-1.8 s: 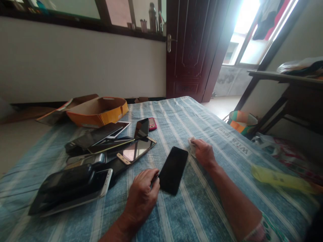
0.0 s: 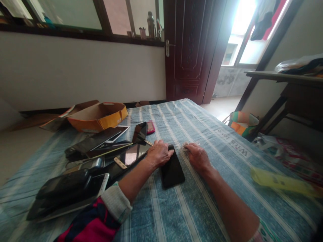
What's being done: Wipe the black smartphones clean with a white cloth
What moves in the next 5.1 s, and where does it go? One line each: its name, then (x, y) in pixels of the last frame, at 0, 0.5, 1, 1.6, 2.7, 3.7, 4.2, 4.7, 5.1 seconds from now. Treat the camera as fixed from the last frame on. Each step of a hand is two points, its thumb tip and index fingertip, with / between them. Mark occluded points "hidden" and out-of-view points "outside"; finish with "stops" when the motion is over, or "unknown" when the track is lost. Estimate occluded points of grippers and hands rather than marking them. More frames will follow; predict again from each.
black smartphone: (172, 167) (171, 172) (172, 170) (177, 173) (174, 164) (167, 169) (171, 169) (168, 168) (171, 168)
white cloth: (186, 148) (166, 160) (165, 158) (167, 158) (168, 159) (181, 155) (160, 163) (179, 156) (161, 165)
left hand: (173, 151)/(168, 151) (159, 167)/(165, 158) (159, 179)/(162, 158) (164, 181)/(163, 154) (163, 176)/(160, 155) (159, 188)/(158, 158) (155, 187)/(156, 158) (157, 186)/(156, 159) (157, 184)/(157, 159)
right hand: (189, 150)/(183, 149) (170, 167)/(162, 171) (165, 172)/(156, 174) (164, 173)/(157, 173) (165, 171)/(160, 173) (181, 161)/(175, 161) (158, 177)/(152, 176) (179, 163)/(174, 158) (158, 182)/(153, 179)

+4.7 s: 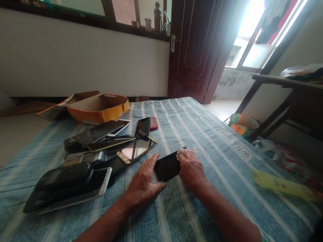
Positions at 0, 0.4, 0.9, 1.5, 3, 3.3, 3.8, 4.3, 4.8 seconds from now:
black smartphone: (172, 165) (175, 165) (174, 165) (176, 163) (175, 158) stops
white cloth: (182, 153) (164, 161) (166, 162) (166, 158) (172, 158) (180, 154) (175, 156) (176, 156) (183, 150)
left hand: (160, 182)/(160, 155) (160, 181)/(160, 155) (159, 179)/(159, 156) (162, 179)/(161, 156) (165, 174)/(163, 155) (166, 176)/(162, 155) stops
right hand: (182, 161)/(176, 156) (161, 178)/(155, 175) (160, 180)/(155, 173) (167, 171)/(159, 167) (173, 171)/(164, 164) (181, 164)/(173, 158) (177, 167)/(169, 160) (177, 166)/(169, 159) (185, 158)/(176, 154)

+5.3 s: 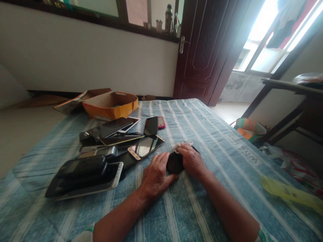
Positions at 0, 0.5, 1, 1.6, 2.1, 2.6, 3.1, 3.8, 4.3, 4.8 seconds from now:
white cloth: (182, 147) (188, 148) (176, 162) (182, 161) (183, 158) (188, 147) (182, 146) (176, 160) (191, 153) (190, 153)
right hand: (184, 155)/(174, 150) (191, 157)/(182, 151) (180, 174)/(168, 166) (187, 173)/(176, 164) (186, 168)/(175, 161) (191, 155)/(181, 150) (186, 153)/(176, 148) (179, 172)/(168, 164) (195, 163)/(185, 155) (194, 164)/(184, 155)

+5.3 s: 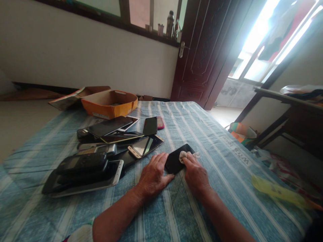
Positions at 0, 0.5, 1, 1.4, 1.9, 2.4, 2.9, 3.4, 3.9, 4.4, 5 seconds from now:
white cloth: (185, 157) (185, 157) (183, 159) (189, 153) (184, 155) (183, 146) (175, 151) (177, 147) (185, 144) (172, 151) (185, 148)
right hand: (189, 166)/(179, 158) (188, 167)/(179, 158) (186, 169)/(177, 161) (193, 162)/(185, 155) (188, 164)/(178, 158) (186, 153)/(177, 149) (179, 158)/(169, 156) (182, 152)/(174, 152) (188, 150)/(180, 147) (173, 160)/(162, 158) (188, 156)/(178, 151)

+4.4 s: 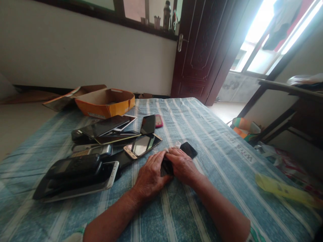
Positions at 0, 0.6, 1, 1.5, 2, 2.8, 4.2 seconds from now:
white cloth: (171, 150) (184, 146) (172, 159) (171, 164) (171, 155) (170, 158) (175, 169)
left hand: (168, 174)/(168, 152) (169, 174)/(167, 153) (166, 173)/(167, 153) (163, 175)/(167, 153) (159, 173)/(165, 152) (158, 169)/(164, 152) (165, 168)/(166, 154)
right hand: (171, 159)/(160, 158) (187, 155)/(178, 149) (173, 172)/(161, 166) (171, 179)/(160, 171) (162, 171)/(155, 161) (164, 171)/(157, 164) (178, 184)/(166, 180)

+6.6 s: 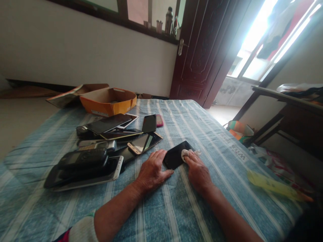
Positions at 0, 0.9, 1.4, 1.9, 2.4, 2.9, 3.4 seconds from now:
white cloth: (187, 155) (175, 154) (186, 147) (173, 150) (185, 144) (177, 152) (188, 146)
right hand: (191, 164)/(181, 156) (178, 164)/(168, 157) (189, 155)/(180, 148) (173, 158)/(162, 154) (188, 149)/(181, 143) (180, 162)/(170, 155) (191, 154)/(182, 146)

